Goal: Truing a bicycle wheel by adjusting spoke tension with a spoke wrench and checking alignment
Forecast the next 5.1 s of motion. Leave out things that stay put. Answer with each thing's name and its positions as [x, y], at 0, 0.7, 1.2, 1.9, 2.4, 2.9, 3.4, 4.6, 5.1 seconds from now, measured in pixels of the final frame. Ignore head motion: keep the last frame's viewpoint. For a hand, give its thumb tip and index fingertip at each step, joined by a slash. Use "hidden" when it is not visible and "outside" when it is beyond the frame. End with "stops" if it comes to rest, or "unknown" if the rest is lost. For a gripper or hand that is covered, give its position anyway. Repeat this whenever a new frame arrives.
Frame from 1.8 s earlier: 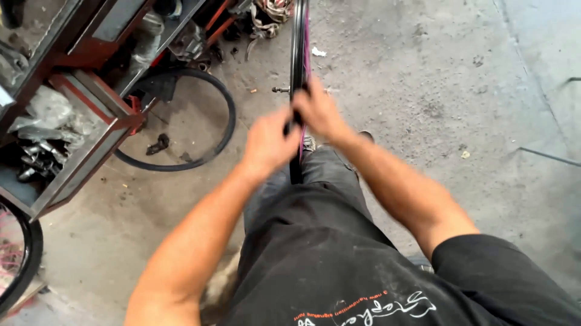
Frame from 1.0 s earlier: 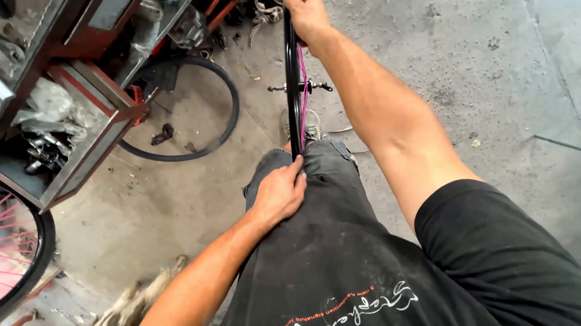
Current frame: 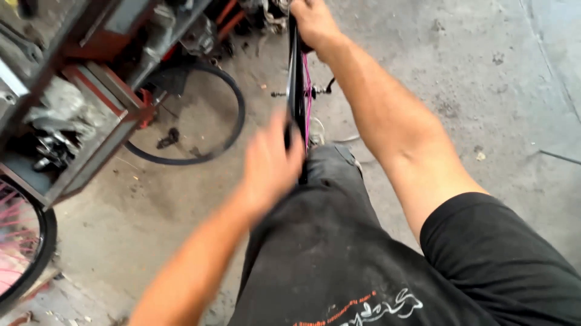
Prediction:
black bicycle wheel with pink spokes: [300, 92] [295, 90] [310, 99] [303, 90] [321, 86] [313, 90] [314, 89] [303, 80] [300, 85]
black tape roll: [289, 134] [295, 87] [301, 50] [294, 112] [291, 144] [265, 64] [270, 71] [268, 144] [238, 42]
left hand: [298, 129]/[283, 108] [296, 167]/[297, 149] [319, 57]/[305, 42] [300, 169]/[299, 148] [300, 142]/[298, 131] [279, 72]/[276, 60] [281, 76]/[279, 64] [279, 143]/[277, 137] [254, 57]/[255, 52]
right hand: [285, 27]/[288, 17] [288, 77]/[296, 75] [303, 29]/[305, 41] [296, 8]/[301, 22] [302, 113]/[306, 92] [272, 42]/[276, 45] [273, 38]/[274, 35] [280, 117]/[288, 107] [246, 24]/[249, 41]

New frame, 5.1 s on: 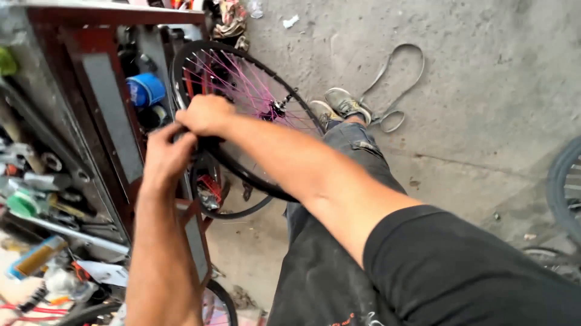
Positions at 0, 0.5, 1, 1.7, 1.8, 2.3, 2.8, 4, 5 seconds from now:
black bicycle wheel with pink spokes: [259, 110] [263, 116] [258, 115] [265, 130] [272, 132] [294, 112] [293, 120] [297, 115] [193, 111]
black tape roll: [180, 136] [186, 140] [182, 142] [129, 107] [134, 102] [223, 117] hidden hidden hidden
left hand: [199, 134]/[199, 128] [202, 133]/[204, 128] [191, 128]/[187, 121] [148, 92]/[144, 81] [146, 88]/[149, 77] [239, 111]/[227, 100] [272, 113]/[275, 115] [288, 159]/[299, 157] [96, 215]/[86, 213]
right hand: [177, 115]/[199, 115] [180, 119]/[193, 120] [249, 150]/[257, 139] [180, 163]/[197, 163] [175, 157]/[191, 158] [274, 177]/[271, 163] [269, 98]/[279, 102] [273, 111]/[272, 94] [225, 112]/[215, 82]

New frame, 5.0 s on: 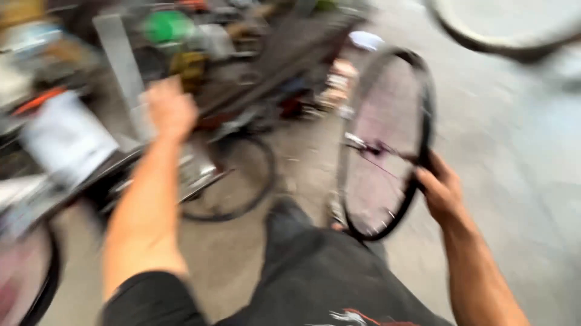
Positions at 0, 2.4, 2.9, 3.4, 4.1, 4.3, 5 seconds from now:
black bicycle wheel with pink spokes: [383, 147] [528, 284] [483, 246] [434, 191] [421, 137] [402, 125] [414, 126]
left hand: [184, 99]/[177, 88] [365, 123]/[363, 115] [294, 209]/[290, 216] [272, 178]/[271, 179] [298, 127]/[292, 132] [296, 124]/[292, 126] [254, 88]/[256, 88]
right hand: [420, 172]/[419, 153] outside [510, 222]/[509, 238] [480, 194]/[470, 197] [440, 114]/[436, 122] [426, 124]/[424, 129] [444, 109]/[439, 119]

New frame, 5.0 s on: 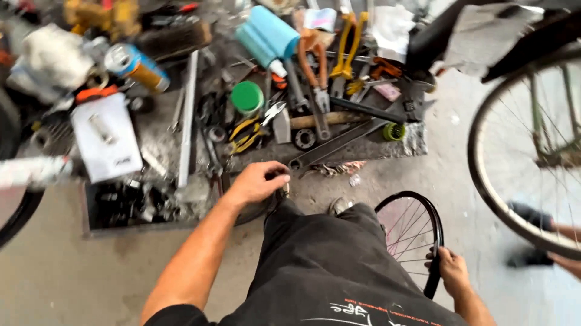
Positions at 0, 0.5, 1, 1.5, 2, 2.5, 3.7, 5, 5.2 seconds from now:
black bicycle wheel with pink spokes: [407, 246] [407, 250] [436, 243] [447, 235] [418, 265] [416, 281] [314, 216] [315, 207] [315, 207]
metal file with yellow handle: hidden hidden hidden hidden [408, 34] [327, 208] [285, 228] [311, 234] [307, 235]
left hand: [288, 180]/[289, 174] [400, 149]/[396, 142] [348, 88]/[337, 82] [353, 73]/[344, 69] [414, 29]/[410, 35] [313, 236]/[313, 217] [270, 233]/[272, 230] [304, 238]/[298, 235] [302, 242]/[295, 237]
right hand: [439, 249]/[430, 253] [427, 268]/[419, 267] [446, 255]/[439, 255] [466, 250]/[458, 249] [470, 283]/[457, 286] [435, 277]/[428, 277] [303, 222]/[303, 225] [286, 231]/[289, 226] [287, 231]/[289, 226]

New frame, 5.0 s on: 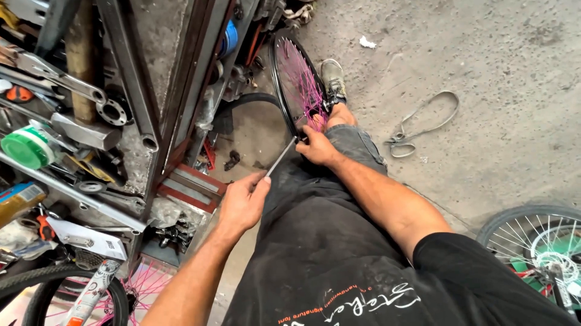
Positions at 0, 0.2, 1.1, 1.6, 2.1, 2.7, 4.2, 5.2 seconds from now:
black bicycle wheel with pink spokes: [301, 92] [300, 92] [302, 91] [304, 86] [304, 86] [301, 86] [302, 83] [299, 78]
metal file with yellow handle: [279, 161] [279, 163] [283, 152] [290, 144] [292, 144] [285, 146] [288, 140] [280, 133]
left hand: [268, 178]/[270, 172] [274, 181]/[273, 174] [278, 160]/[278, 156] [281, 168]/[282, 156] [284, 168]/[286, 158] [278, 154]/[276, 153] [275, 164]/[279, 156] [274, 149]/[272, 146]

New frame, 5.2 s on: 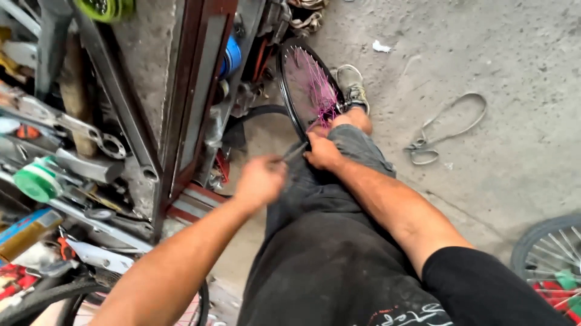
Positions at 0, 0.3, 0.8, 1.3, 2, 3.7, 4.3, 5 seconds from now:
black bicycle wheel with pink spokes: [311, 94] [316, 99] [331, 104] [350, 99] [407, 68] [482, 101] outside outside
metal file with yellow handle: [290, 155] [300, 158] [274, 165] [271, 177] outside hidden outside outside
left hand: [284, 172]/[283, 168] [289, 183]/[290, 179] [250, 201]/[251, 189] [267, 206]/[266, 191] [61, 196]/[43, 179] outside unknown
right hand: [304, 155]/[310, 143] [309, 157]/[315, 144] [322, 145]/[329, 127] [353, 131]/[362, 114] [468, 85]/[456, 82] [476, 139]/[489, 118] [544, 286]/outside outside

